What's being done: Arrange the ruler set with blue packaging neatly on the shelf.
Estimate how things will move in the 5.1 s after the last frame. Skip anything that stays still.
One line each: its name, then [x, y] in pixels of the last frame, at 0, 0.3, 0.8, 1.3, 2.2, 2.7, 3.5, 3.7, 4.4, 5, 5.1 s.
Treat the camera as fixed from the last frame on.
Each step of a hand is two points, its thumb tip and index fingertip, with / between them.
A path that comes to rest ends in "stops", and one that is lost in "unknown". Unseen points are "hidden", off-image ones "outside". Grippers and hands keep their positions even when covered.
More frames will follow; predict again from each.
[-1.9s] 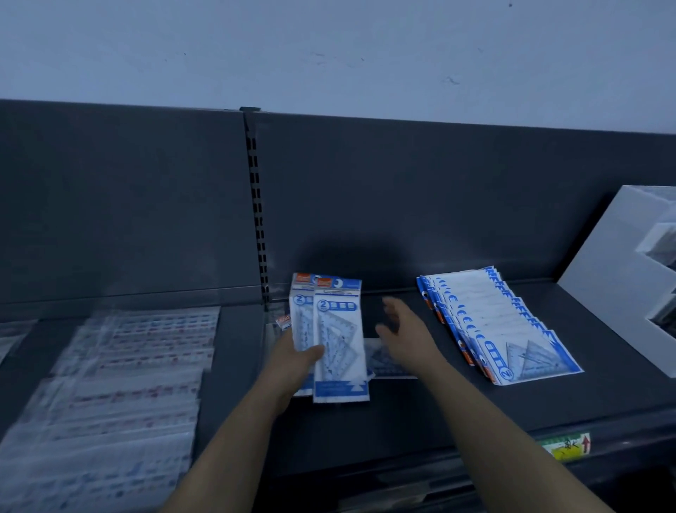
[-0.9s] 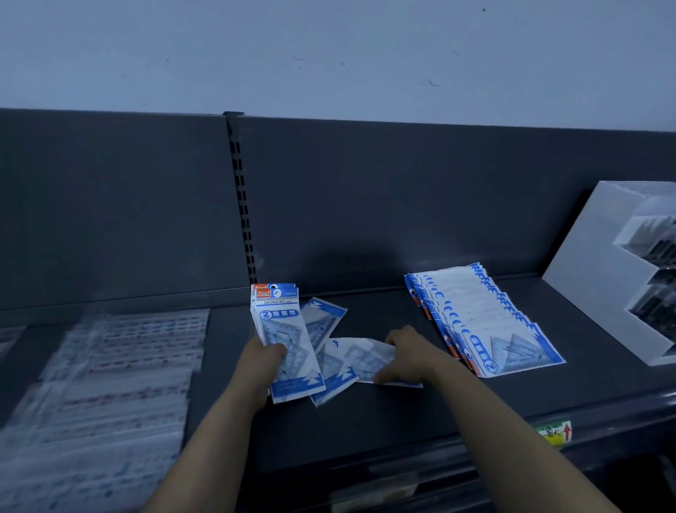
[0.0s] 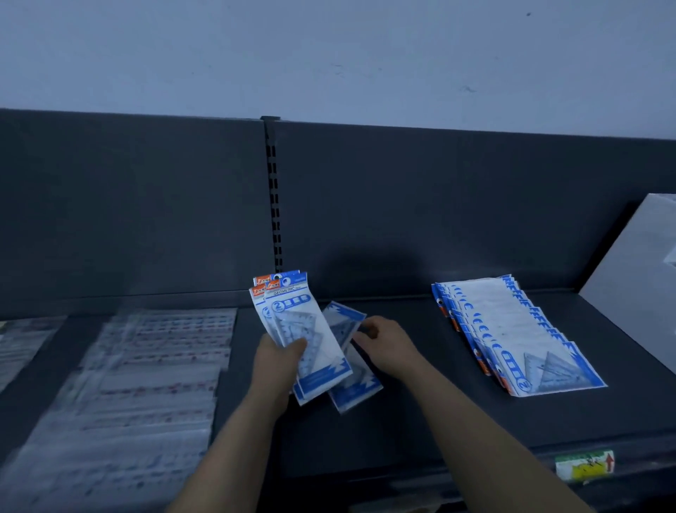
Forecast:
bunch of blue ruler set packs: [298, 338] [281, 348] [284, 347] [293, 344] [272, 331] [290, 349] [270, 350] [304, 345] [364, 361] [456, 345] [493, 345]
blue ruler set pack: [307, 333] [279, 339] [283, 333] [292, 334] [267, 334] [277, 364] hidden hidden hidden hidden hidden
blue ruler set pack: [340, 326] [331, 334] [343, 338] [366, 333] [339, 343] [357, 357] [277, 349] hidden hidden hidden hidden
blue ruler set pack: [352, 379] [352, 379] [352, 379] [352, 379] [352, 379] [352, 379] [324, 333] [315, 340] [366, 364] [457, 346] [494, 346]
left hand: [303, 344]/[298, 335] [278, 355]/[283, 344] [277, 351]/[279, 341] [287, 347]/[290, 338] [284, 328]/[278, 321] [304, 334]/[302, 333] [271, 342]/[275, 333] [307, 337]/[309, 324] [337, 373]/[330, 340] [432, 351]/[424, 333] [461, 342]/[459, 329]
right hand: [355, 331]/[358, 328] [343, 335]/[339, 325] [335, 357]/[342, 317] [358, 357]/[382, 330] [371, 329]/[377, 325] [373, 342]/[365, 326] [326, 338]/[320, 344] [315, 345]/[329, 339] [393, 371]/[394, 341] [496, 350]/[501, 306] [528, 351]/[534, 302]

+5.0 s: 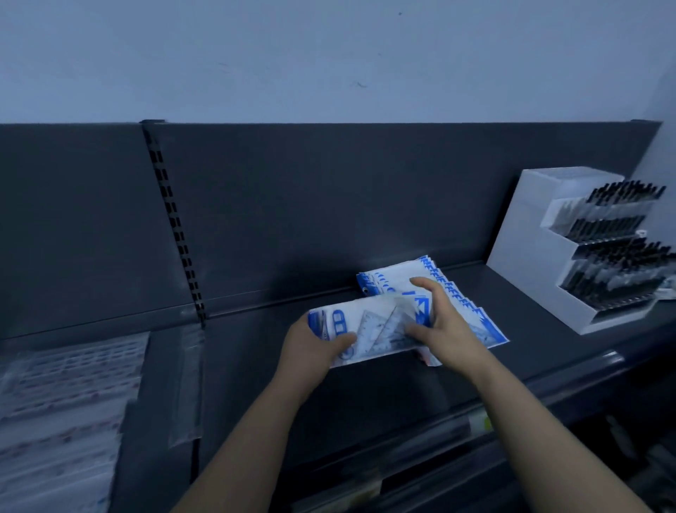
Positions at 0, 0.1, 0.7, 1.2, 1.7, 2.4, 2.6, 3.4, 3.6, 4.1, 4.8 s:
bunch of blue ruler set packs: [372, 328] [405, 322] [470, 345] [484, 360] [486, 361] [486, 361] [486, 361] hidden hidden hidden hidden
blue ruler set pack: [372, 329] [406, 323] [474, 348] [486, 362] [486, 362] [486, 362] [486, 362] hidden hidden hidden hidden
clear ruler in plastic sleeve: [188, 383] [188, 383] [188, 383] [188, 383] [188, 383] [195, 371] [188, 366] [150, 365] [127, 421] outside outside
left hand: [352, 338]/[342, 322] [378, 325]/[374, 312] [447, 347]/[412, 320] [458, 361]/[429, 329] [408, 347]/[381, 333] [189, 401]/[167, 393] [181, 402]/[163, 393] [193, 392]/[177, 393] [99, 421]/[76, 426] outside outside
right hand: [410, 326]/[410, 284] [439, 322]/[437, 276] [495, 326]/[482, 295] [491, 359]/[476, 329] [464, 340]/[454, 319] [265, 366]/[272, 342] [262, 370]/[271, 344] [203, 413]/[195, 404] [205, 425]/[192, 423] [74, 509]/outside outside/[93, 470]

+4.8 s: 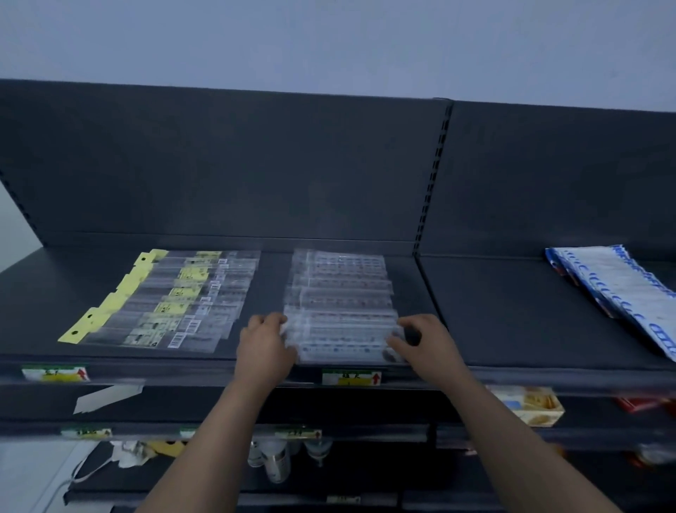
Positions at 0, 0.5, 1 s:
left hand: [291, 345]/[283, 322] [305, 299]/[281, 282] [315, 285]/[284, 267]
right hand: [388, 336]/[396, 320] [386, 308]/[406, 284] [374, 295]/[392, 275]

